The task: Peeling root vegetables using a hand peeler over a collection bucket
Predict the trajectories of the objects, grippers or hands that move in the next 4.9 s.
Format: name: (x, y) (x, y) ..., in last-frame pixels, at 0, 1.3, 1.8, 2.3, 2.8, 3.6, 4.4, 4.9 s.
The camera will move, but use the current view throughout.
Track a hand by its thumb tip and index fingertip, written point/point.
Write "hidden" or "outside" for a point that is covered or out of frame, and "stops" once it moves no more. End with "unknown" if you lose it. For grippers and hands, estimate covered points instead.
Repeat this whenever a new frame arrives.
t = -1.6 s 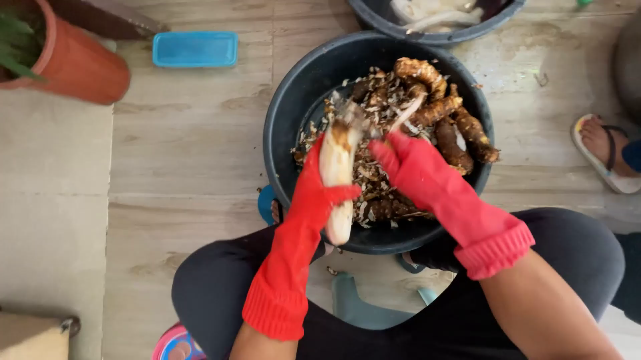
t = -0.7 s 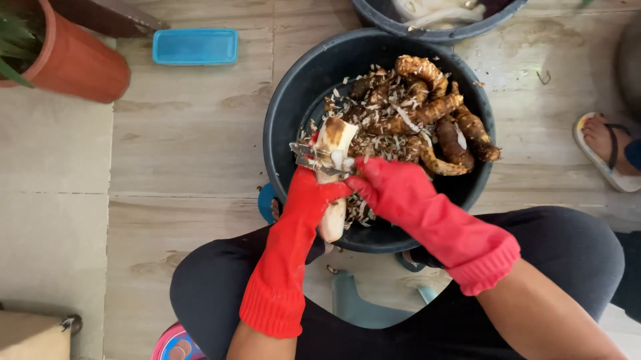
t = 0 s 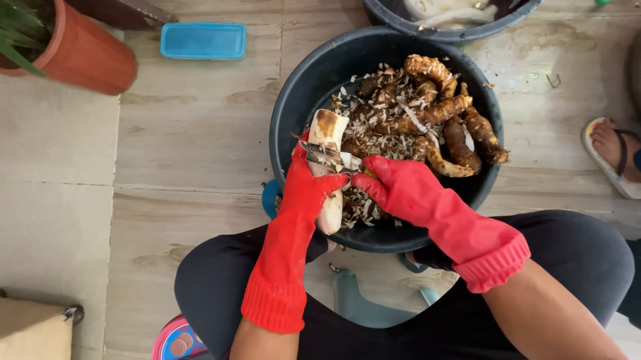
metal hand peeler: (334, 158) (344, 139) (337, 161) (339, 156) (370, 111) (364, 113) (338, 139) (346, 123)
white peeled root: (327, 172) (336, 176) (330, 166) (332, 163) (346, 163) (347, 162) (339, 183) (343, 178)
left hand: (351, 180)/(319, 137) (360, 183)/(324, 142) (350, 177)/(324, 145) (348, 176)/(320, 135) (354, 184)/(326, 140) (347, 185)/(329, 137) (366, 198)/(336, 154) (369, 191)/(334, 144)
right hand: (358, 181)/(366, 166) (361, 165)/(371, 160) (360, 182)/(371, 175) (359, 180)/(370, 172) (385, 144)/(398, 141) (375, 152)/(388, 144) (361, 170)/(368, 156) (366, 160)/(380, 145)

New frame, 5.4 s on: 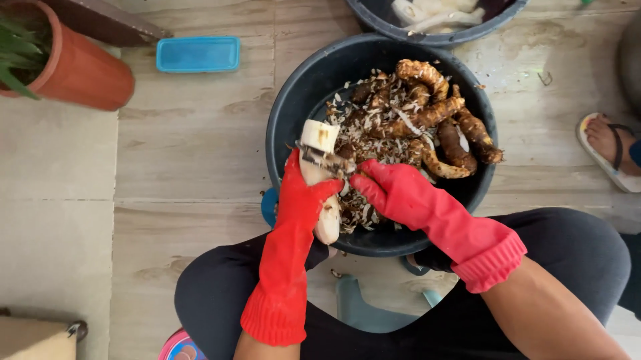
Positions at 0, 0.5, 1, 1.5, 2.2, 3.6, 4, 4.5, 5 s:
metal hand peeler: (329, 161) (354, 114) (354, 120) (336, 139) (334, 170) (368, 107) (336, 202) (368, 137) (390, 170)
white peeled root: (320, 180) (340, 188) (331, 174) (332, 183) (320, 184) (322, 182) (303, 173) (338, 174) (374, 149)
left hand: (348, 184)/(306, 145) (366, 198)/(323, 155) (349, 185)/(324, 145) (339, 188)/(320, 151) (286, 152)/(333, 158) (293, 151)/(338, 157) (272, 153)/(311, 153) (328, 149)/(316, 148) (361, 150)/(376, 163)
right hand: (356, 181)/(361, 177) (374, 139)/(371, 152) (375, 149)/(371, 164) (358, 170)/(369, 159) (370, 191)/(366, 183) (384, 140)/(385, 153) (366, 209)/(370, 193) (390, 159)/(411, 159) (415, 189)/(440, 192)

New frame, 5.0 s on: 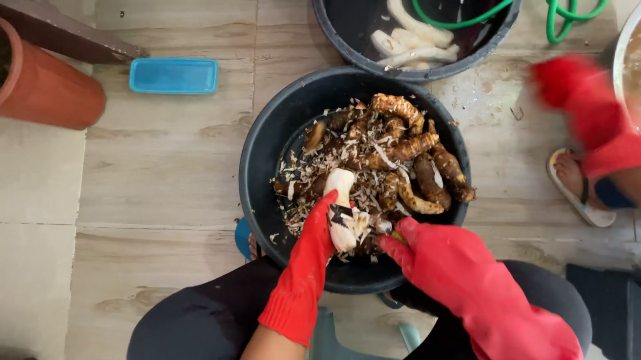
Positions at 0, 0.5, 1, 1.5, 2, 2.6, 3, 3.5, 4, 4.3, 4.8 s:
metal hand peeler: (361, 220) (376, 223) (369, 237) (369, 230) (364, 214) (359, 186) (297, 218) (298, 207) (351, 175) (319, 196) (303, 200)
white peeled root: (340, 207) (368, 106) (389, 65) hidden hidden (376, 71) stops
long brown root: (303, 187) (307, 189) (310, 190) (312, 191) (320, 191) (318, 240) (277, 230) (274, 214) (287, 220) (297, 253) (293, 251)
left hand: (334, 191)/(350, 204) (376, 95)/(367, 87) (397, 84)/(392, 90) (313, 184)/(303, 170) (328, 205)/(314, 195) (362, 266)/(339, 205) (314, 226)/(284, 187) (300, 219)/(273, 195) (315, 231)/(281, 197) (305, 232)/(293, 203) (280, 195)/(312, 208)
right hand: (385, 242)/(411, 245) (408, 241)/(425, 252) (401, 261)/(405, 261) (395, 248)/(404, 245) (391, 234)/(408, 233) (376, 229)/(370, 217) (332, 247)/(335, 218) (327, 232)/(330, 208) (377, 186)/(374, 177) (337, 220)/(342, 202) (330, 230)/(339, 217)

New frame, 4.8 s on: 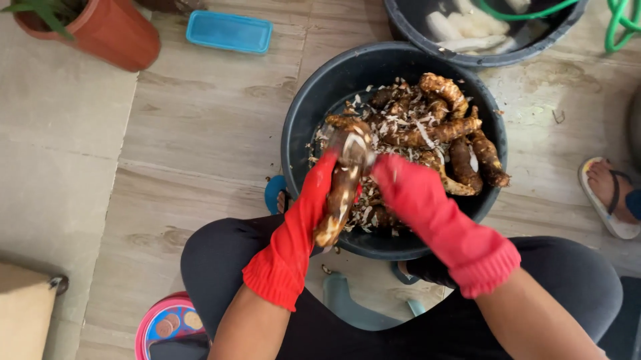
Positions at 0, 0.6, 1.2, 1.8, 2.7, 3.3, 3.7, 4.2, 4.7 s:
metal hand peeler: (351, 148) (345, 149) (355, 147) (374, 131) (364, 128) (358, 132) (344, 146) (347, 140) (382, 117)
long brown root: (343, 184) (342, 186) (344, 189) (339, 192) (337, 185) (333, 191) stops
left hand: (339, 132)/(363, 152) (345, 145)/(354, 155) (359, 156)/(368, 161) (362, 194)/(379, 199) (355, 196)/(368, 201) (345, 202)/(356, 206) (344, 191)/(355, 195) (338, 196)/(347, 200) (338, 193)/(347, 198)
right hand: (373, 178)/(380, 170) (367, 176)/(373, 168) (372, 177)/(381, 175) (386, 160)/(393, 160) (383, 159)/(389, 164) (373, 169)/(383, 170) (368, 175)/(377, 176) (368, 171)/(376, 175) (395, 145)/(397, 148)

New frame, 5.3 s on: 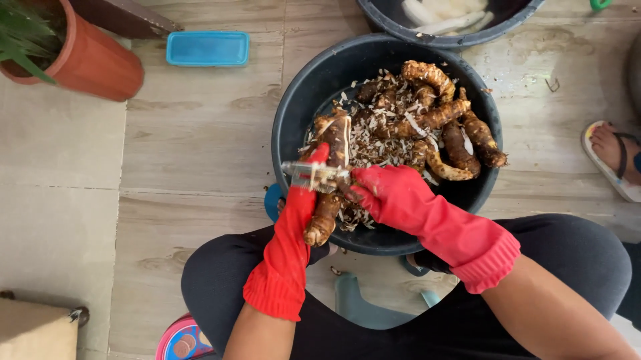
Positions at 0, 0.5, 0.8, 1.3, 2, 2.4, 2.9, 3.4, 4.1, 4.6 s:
metal hand peeler: (317, 175) (339, 125) (327, 148) (358, 108) (366, 99) (363, 98) (332, 132) (324, 156) (324, 174) (338, 142)
long brown root: (330, 180) (337, 185) (333, 187) (345, 193) (342, 186) (338, 190) (330, 182) (327, 182) (331, 175) (324, 173)
left hand: (334, 170)/(343, 174) (330, 172)/(340, 178) (328, 166)/(337, 173) (350, 149)/(348, 145) (346, 190)/(322, 161) (334, 190)/(313, 171) (325, 179)/(307, 169) (322, 156)/(306, 152) (318, 151)/(303, 158) (309, 130)/(350, 150)
right hand: (354, 185)/(354, 177) (364, 158)/(368, 151) (354, 168)/(366, 162) (366, 148)/(377, 149) (378, 140)/(385, 137) (375, 138)/(382, 137) (361, 162)/(368, 155) (355, 185)/(362, 181) (350, 199)/(358, 189) (370, 166)/(376, 163)

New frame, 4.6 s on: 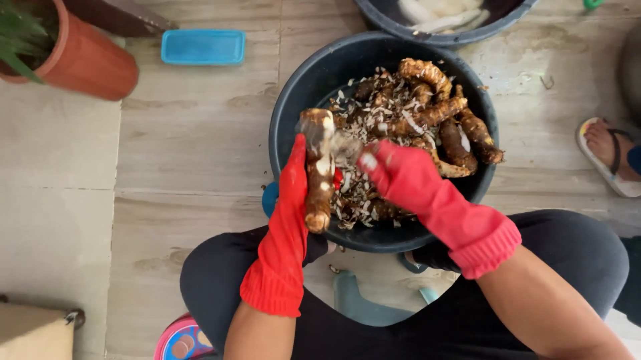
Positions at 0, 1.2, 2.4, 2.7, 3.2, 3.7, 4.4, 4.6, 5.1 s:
metal hand peeler: (333, 140) (343, 121) (319, 164) (332, 127) (340, 110) (351, 103) (320, 167) (324, 152) (364, 103)
long brown root: (319, 171) (331, 180) (323, 181) (325, 191) (332, 186) (330, 181) stops
left hand: (304, 128)/(345, 148) (315, 200)/(320, 151) (317, 153)/(342, 166) (316, 155)/(342, 166) (313, 156)/(341, 164) (309, 147)/(342, 153) (318, 139)/(350, 165) (317, 146)/(349, 169) (307, 142)/(352, 166)
right hand: (365, 163)/(370, 160) (371, 148)/(382, 163) (358, 183)/(360, 179) (360, 154)/(366, 150) (368, 148)/(380, 149) (375, 135)/(381, 136) (354, 182)/(359, 177) (354, 167)/(360, 157) (380, 139)/(389, 139)

